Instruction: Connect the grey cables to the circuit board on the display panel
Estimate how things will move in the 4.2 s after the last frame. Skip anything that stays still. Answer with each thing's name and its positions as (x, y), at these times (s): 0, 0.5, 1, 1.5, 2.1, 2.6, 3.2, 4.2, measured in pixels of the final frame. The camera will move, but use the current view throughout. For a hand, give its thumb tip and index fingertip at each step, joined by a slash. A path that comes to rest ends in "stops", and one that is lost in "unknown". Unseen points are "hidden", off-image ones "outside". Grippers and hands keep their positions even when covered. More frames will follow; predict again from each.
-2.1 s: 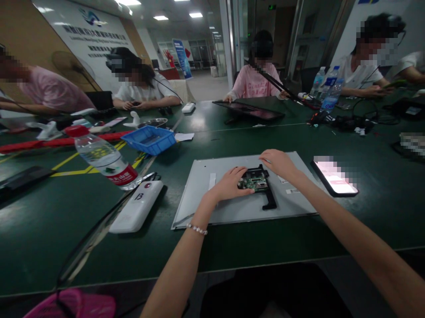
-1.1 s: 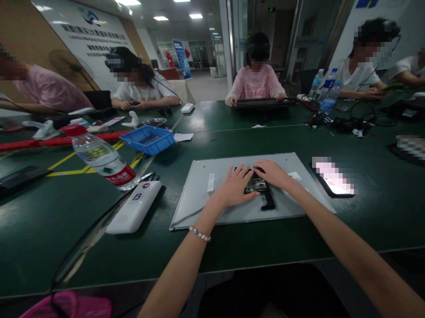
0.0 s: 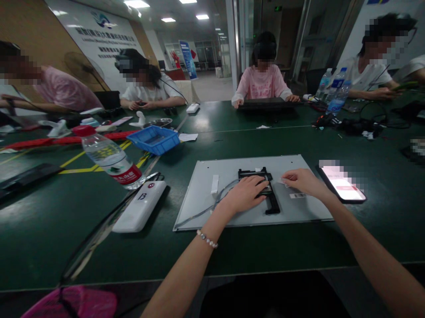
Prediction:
white tape strip: (283, 181) (274, 182) (273, 183) (271, 184) stops
right hand: (284, 182)/(281, 182) (277, 183)/(274, 180) (275, 184)/(273, 184) (273, 185)/(271, 184) (269, 185)/(267, 186) (270, 186)/(267, 185) (276, 182)/(274, 183) (271, 187)/(268, 186)

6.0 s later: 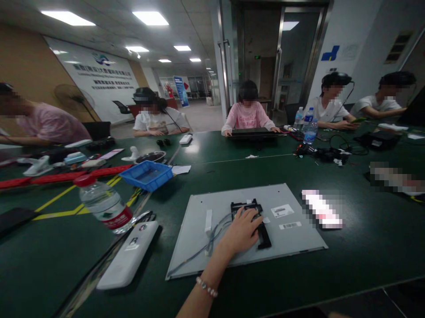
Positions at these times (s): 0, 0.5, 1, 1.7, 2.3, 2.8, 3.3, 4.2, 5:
white tape strip: (209, 221) (209, 221) (209, 221) (209, 221) (209, 221) (209, 221) (210, 217) (216, 232) (218, 233)
white tape strip: (266, 220) (266, 220) (266, 220) (267, 220) (267, 221) (276, 208) (276, 206) (277, 211) (277, 210)
left hand: (258, 232)/(265, 221) (258, 232)/(265, 221) (258, 233)/(265, 222) (258, 233)/(266, 221) (258, 233)/(267, 219) (257, 227)/(262, 210) (209, 216)/(215, 207) (213, 220)/(214, 215) (221, 234)/(223, 224)

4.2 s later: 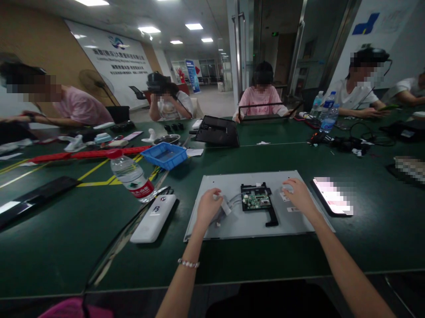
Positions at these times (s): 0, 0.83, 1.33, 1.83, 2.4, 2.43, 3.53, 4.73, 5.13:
white tape strip: (284, 193) (285, 187) (285, 187) (285, 187) (283, 188) (282, 188) (274, 199) stops
left hand: (222, 197)/(223, 192) (229, 209)/(231, 200) (228, 208)/(230, 199) (229, 207)/(230, 198) (270, 194)/(271, 188) (272, 196)/(273, 190) (265, 201)/(273, 197) (269, 202)/(275, 200) (270, 204)/(274, 202)
right hand: (285, 189)/(282, 184) (303, 189)/(298, 188) (383, 247)/(359, 233) (369, 306)/(336, 291) (285, 190)/(285, 188) (285, 191)/(285, 188) (274, 198)/(272, 196) stops

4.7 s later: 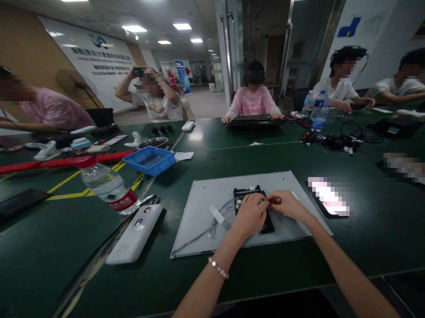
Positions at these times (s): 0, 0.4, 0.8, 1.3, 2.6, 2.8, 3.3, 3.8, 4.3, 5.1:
white tape strip: (217, 215) (217, 215) (217, 215) hidden (205, 200) stops
white tape strip: (252, 188) (252, 188) (252, 188) (252, 188) (252, 188) (252, 186) (253, 184) (281, 189) (280, 192) (279, 195)
left hand: (265, 209)/(270, 205) (266, 211)/(270, 208) (262, 207)/(268, 202) (240, 193)/(244, 186) (213, 209)/(218, 206) stops
right hand: (272, 205)/(266, 203) (272, 205)/(266, 202) (272, 204)/(267, 202) (271, 203)/(268, 201) (266, 190)/(262, 183) (253, 191)/(249, 186) (255, 184)/(251, 186) (285, 189)/(279, 187) (282, 196)/(279, 190) (285, 197)/(280, 191)

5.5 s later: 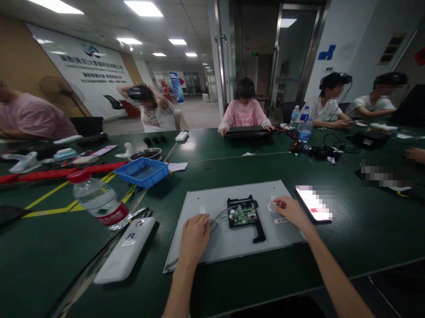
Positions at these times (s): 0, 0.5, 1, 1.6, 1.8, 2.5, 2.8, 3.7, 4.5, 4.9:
white tape strip: (272, 204) (272, 204) (273, 201) (273, 200) (273, 200) (270, 207) (269, 204) (256, 196) (250, 197) (247, 198)
left hand: (209, 222)/(212, 217) (209, 222)/(212, 217) (208, 222)/(212, 217) (209, 222)/(212, 217) (209, 222)/(212, 218) (211, 223)/(216, 218) (224, 216)/(230, 210) (236, 206)/(238, 203) stops
right hand: (276, 207)/(273, 202) (276, 207)/(272, 202) (277, 205)/(274, 200) (277, 199)/(275, 200) (279, 203)/(276, 202) (273, 208)/(271, 207) (274, 205)/(270, 200) (261, 199)/(257, 197) (249, 202)/(244, 201) (255, 195)/(251, 193)

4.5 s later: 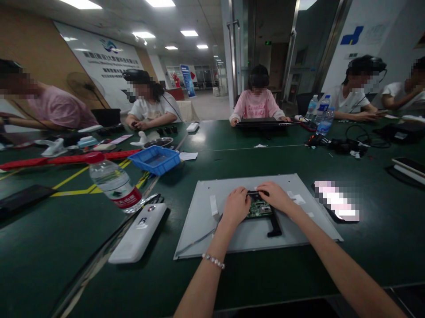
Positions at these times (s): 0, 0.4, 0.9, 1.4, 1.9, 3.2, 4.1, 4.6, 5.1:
white tape strip: (214, 205) (214, 205) (214, 205) (214, 205) (214, 205) (225, 211) (228, 216) (230, 216) hidden
white tape strip: hidden hidden (286, 193) (278, 204) stops
left hand: (248, 196)/(250, 193) (249, 196)/(251, 192) (258, 199)/(261, 194) (264, 202)/(267, 197) (272, 214)/(278, 207) (214, 197)/(217, 196) (232, 217)/(229, 212) (233, 221)/(230, 208) (237, 221)/(233, 209)
right hand: (260, 192)/(255, 191) (268, 186)/(263, 183) (293, 194)/(287, 190) (281, 202)/(281, 202) (276, 206)/(276, 205) (279, 201)/(276, 201) (284, 197)/(280, 197) (285, 198)/(281, 198) (281, 212)/(276, 204)

